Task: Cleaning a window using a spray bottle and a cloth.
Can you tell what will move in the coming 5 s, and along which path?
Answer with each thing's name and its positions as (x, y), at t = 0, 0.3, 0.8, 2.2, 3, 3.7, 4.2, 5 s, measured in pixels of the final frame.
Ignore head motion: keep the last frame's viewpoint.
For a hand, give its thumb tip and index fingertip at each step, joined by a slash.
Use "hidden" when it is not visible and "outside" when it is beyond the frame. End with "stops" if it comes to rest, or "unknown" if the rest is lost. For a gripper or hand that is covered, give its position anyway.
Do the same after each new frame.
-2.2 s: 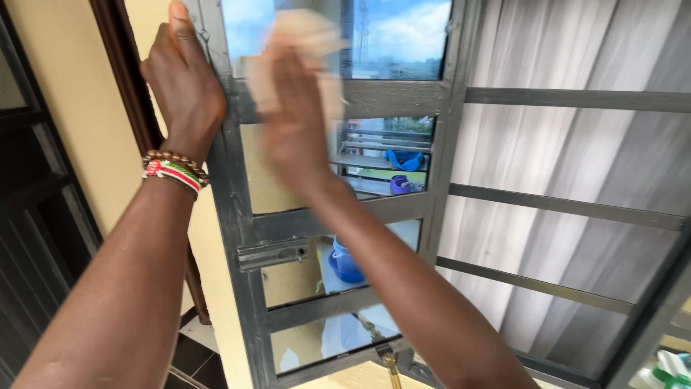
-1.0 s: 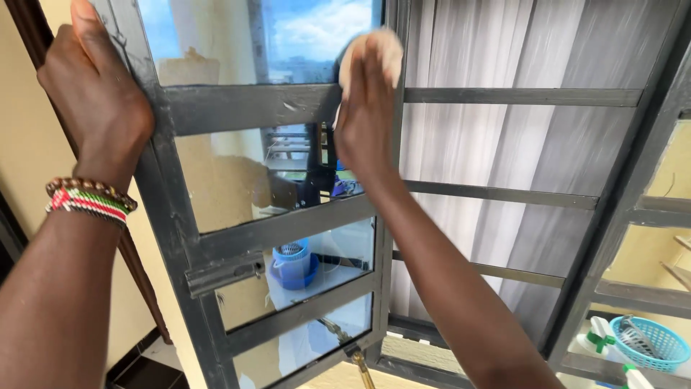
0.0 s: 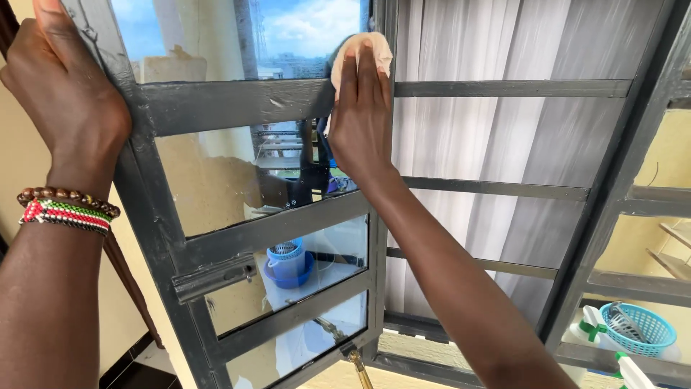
beige cleaning cloth: (361, 63) (267, 15) (362, 63) (214, 79) outside (162, 18) (347, 17) (140, 60)
left hand: (56, 30)/(74, 83) (61, 30)/(82, 79) outside/(65, 57) outside/(77, 49) outside/(83, 48) (39, 5)/(78, 59) outside/(76, 65) outside/(81, 53)
right hand: (340, 93)/(355, 47) (236, 39)/outside (342, 96)/(341, 56) (196, 131)/(189, 76) (110, 34)/outside (158, 53)/outside (327, 54)/(334, 7) (140, 115)/(77, 65)

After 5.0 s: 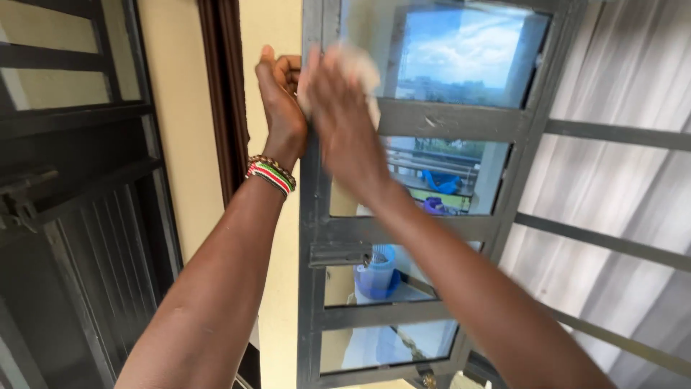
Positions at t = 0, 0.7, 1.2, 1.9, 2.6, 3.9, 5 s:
beige cleaning cloth: (345, 78) outside (337, 3) (344, 13) (405, 42) (393, 104) (556, 62)
left hand: (259, 53)/(304, 69) (257, 51)/(310, 74) (257, 54)/(309, 79) (286, 49)/(294, 103) (295, 44)/(298, 97) (308, 36)/(297, 100) (522, 15)/(495, 27)
right hand: (330, 118)/(309, 77) (307, 14)/outside (311, 27)/outside (333, 43)/(327, 15) (408, 15)/outside (382, 138)/(367, 96) (532, 76)/(562, 34)

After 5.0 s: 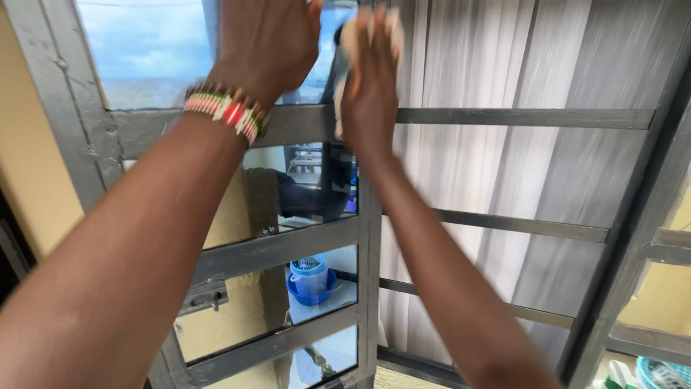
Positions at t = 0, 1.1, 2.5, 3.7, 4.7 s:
beige cleaning cloth: (369, 49) (388, 106) (125, 164) (94, 159) (107, 62)
grey metal-framed hinged window panel: (265, 205) (273, 193) (253, 202) (267, 203) (241, 206)
left hand: (315, 3)/(298, 17) (326, 3)/(315, 28) (40, 122)/(91, 145) outside/(78, 141) (15, 179)/(110, 161)
right hand: (355, 64)/(363, 21) (379, 120)/(381, 89) (130, 201)/(73, 156) (90, 217)/(51, 176) outside/(44, 7)

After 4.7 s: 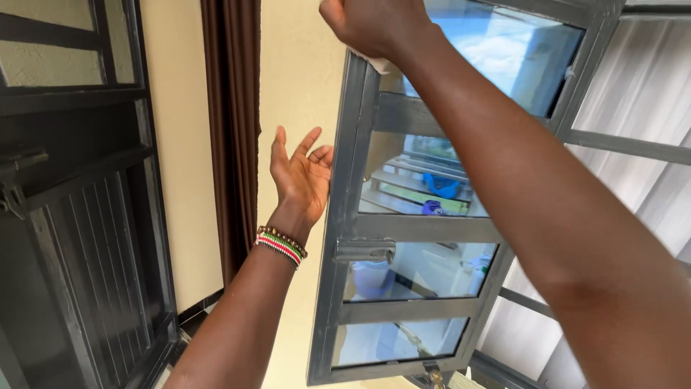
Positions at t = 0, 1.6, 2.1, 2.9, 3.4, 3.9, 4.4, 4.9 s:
beige cleaning cloth: (373, 59) outside outside outside outside outside outside outside
grey metal-framed hinged window panel: (432, 189) hidden hidden outside outside outside outside outside
right hand: (340, 1)/(351, 15) outside outside outside outside outside outside outside

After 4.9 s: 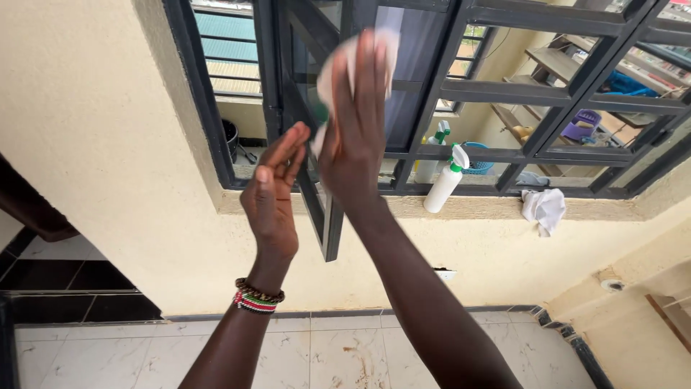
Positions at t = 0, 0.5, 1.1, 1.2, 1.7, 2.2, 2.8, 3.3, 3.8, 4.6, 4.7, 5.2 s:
beige cleaning cloth: (354, 70) (347, 129) (340, 168) (351, 71) (329, 214) (311, 178) (202, 35) outside outside outside outside outside
grey metal-framed hinged window panel: (322, 70) (325, 63) (325, 72) (319, 73) (317, 78) (297, 59) outside outside outside outside outside outside
left hand: (265, 171)/(297, 135) (290, 181)/(313, 157) (286, 181)/(300, 167) (273, 174)/(289, 154) (289, 188)/(298, 169) (237, 139)/(251, 103) outside outside outside outside outside outside
right hand: (339, 102)/(340, 60) (333, 150)/(334, 122) (328, 187)/(328, 164) (341, 100)/(337, 61) (318, 230)/(316, 211) (300, 200)/(292, 177) (194, 72)/outside (27, 27)/outside outside outside outside outside

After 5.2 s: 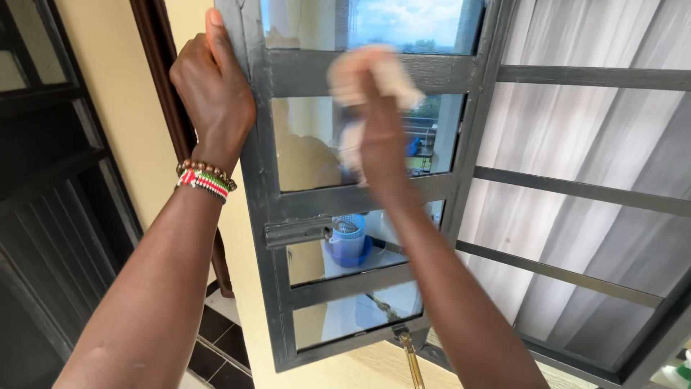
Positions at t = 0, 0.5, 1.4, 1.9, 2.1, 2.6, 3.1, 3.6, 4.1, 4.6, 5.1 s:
beige cleaning cloth: (373, 86) (479, 46) (380, 98) (472, 214) (483, 271) outside outside outside stops
grey metal-framed hinged window panel: (362, 151) (338, 156) (360, 148) (419, 280) stops
white spray bottle with green nozzle: outside outside outside outside outside outside outside outside outside outside (467, 342)
left hand: (215, 18)/(213, 71) (200, 31)/(207, 76) (221, 21)/(223, 76) (359, 169)/(358, 164) (462, 281)/(463, 271) outside outside outside outside (506, 382)/(512, 377) (484, 347)/(447, 301)
right hand: (367, 105)/(362, 66) (455, 53)/(463, 14) (377, 111)/(374, 73) (481, 200)/(482, 178) (504, 256)/(490, 239) outside/(528, 388) outside outside outside outside/(557, 382) (448, 358)/(465, 329)

